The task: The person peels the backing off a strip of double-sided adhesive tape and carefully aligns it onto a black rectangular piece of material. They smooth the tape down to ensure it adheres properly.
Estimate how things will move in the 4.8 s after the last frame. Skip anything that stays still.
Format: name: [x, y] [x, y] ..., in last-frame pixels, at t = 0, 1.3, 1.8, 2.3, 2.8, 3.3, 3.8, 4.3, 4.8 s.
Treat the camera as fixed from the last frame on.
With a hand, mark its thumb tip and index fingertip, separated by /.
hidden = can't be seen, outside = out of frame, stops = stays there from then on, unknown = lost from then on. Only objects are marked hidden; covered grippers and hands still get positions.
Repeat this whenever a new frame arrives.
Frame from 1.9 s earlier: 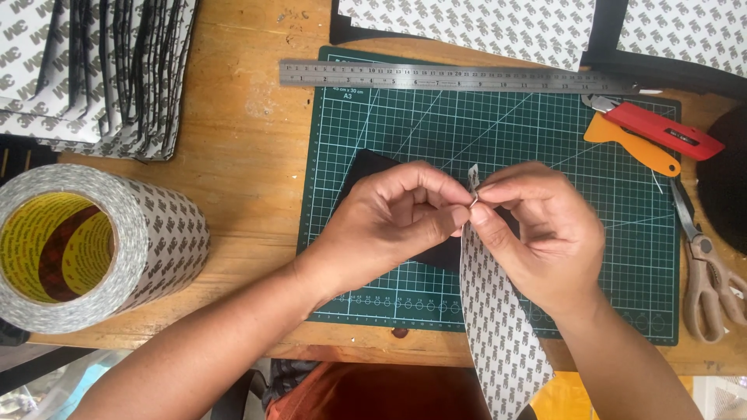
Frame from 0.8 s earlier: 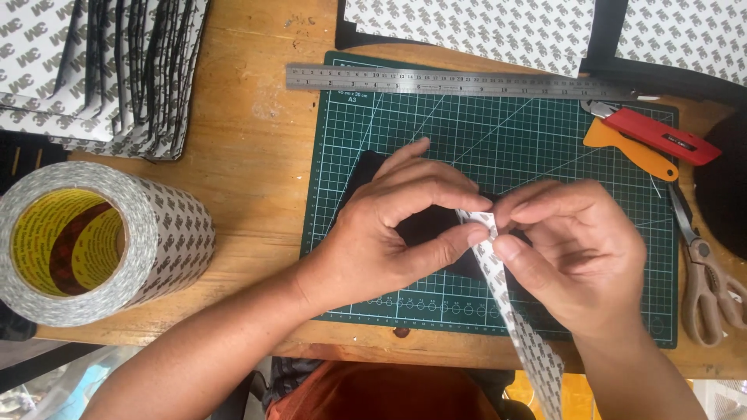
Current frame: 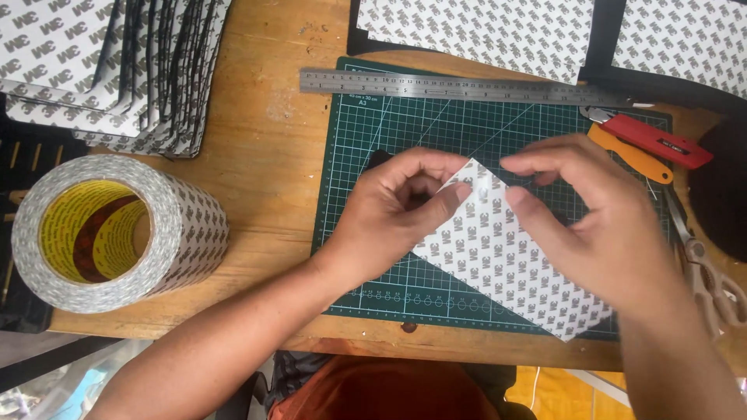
strip of 3M double-sided tape: [511, 254] [494, 248] stops
right hand: [510, 199]/[504, 167] [474, 181]/[479, 170] [475, 181]/[479, 177] [476, 180]/[483, 176] [478, 176]/[486, 176] [480, 174]/[488, 178] [477, 181]/[480, 170] stops

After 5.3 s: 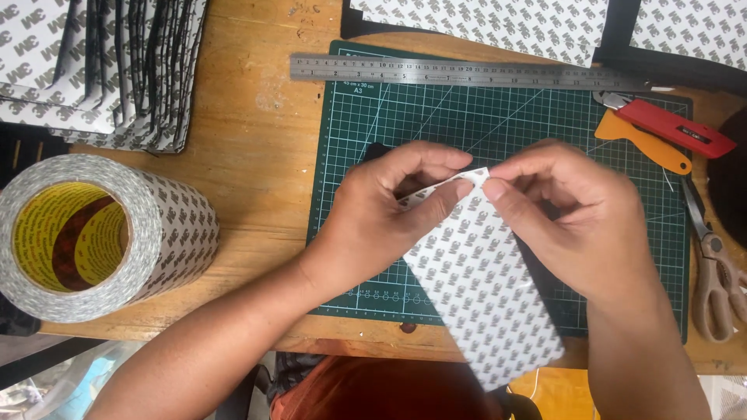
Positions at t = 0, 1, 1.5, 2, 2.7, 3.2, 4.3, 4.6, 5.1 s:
strip of 3M double-sided tape: [481, 280] [432, 295] [415, 296] [408, 302] [410, 301] [408, 301] [400, 291] [400, 285] [407, 281]
left hand: [463, 193]/[469, 164] [479, 211]/[473, 166] [465, 201]/[481, 176] [463, 198]/[481, 168] [466, 199]/[481, 169] [467, 204]/[484, 171] [456, 183]/[480, 167] [453, 176]/[458, 180] [453, 173]/[459, 184]
right hand: [490, 194]/[491, 180] [484, 195]/[490, 162] [485, 182]/[498, 166] [484, 173]/[490, 174] [485, 179]/[494, 180] [496, 180]/[492, 193] [488, 186]/[493, 197] [483, 190]/[491, 199] [488, 198]/[511, 205]

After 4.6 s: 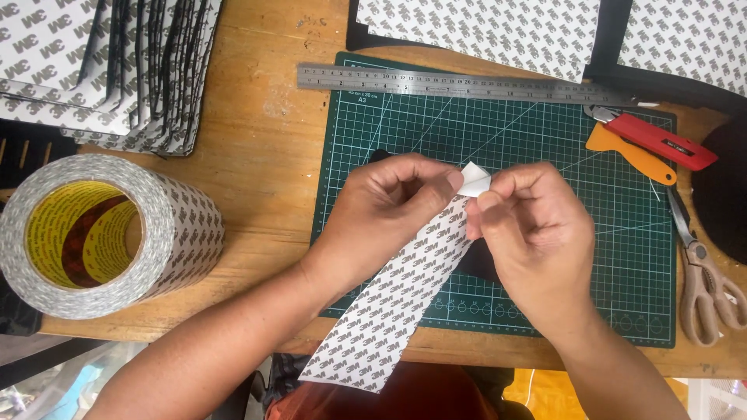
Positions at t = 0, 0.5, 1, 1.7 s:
strip of 3M double-sided tape: [403, 286] [411, 281] [428, 260] [460, 210]
white tape backing paper: [476, 187] [483, 189] [485, 200] [519, 212]
left hand: [455, 181]/[460, 185] [455, 178]/[461, 189] [445, 159]/[458, 168] [418, 112]/[418, 126]
right hand: [484, 195]/[490, 203] [488, 202]/[511, 209] [520, 211]/[519, 215] [553, 262]/[542, 260]

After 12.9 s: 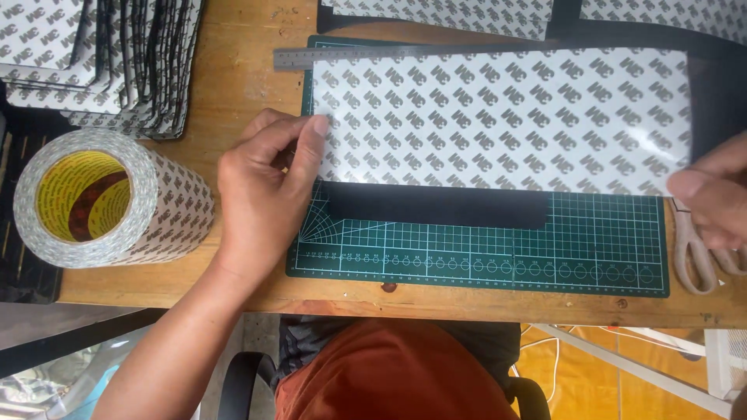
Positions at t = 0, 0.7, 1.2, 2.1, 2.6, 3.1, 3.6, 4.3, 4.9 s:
strip of 3M double-sided tape: [500, 120] [446, 165] [437, 175] [441, 181] [442, 176] [440, 179] stops
left hand: [322, 129]/[329, 128] [331, 160]/[329, 158] [332, 173]/[331, 171] [333, 185]/[332, 178] [328, 182]/[328, 168] [326, 181]/[327, 185] stops

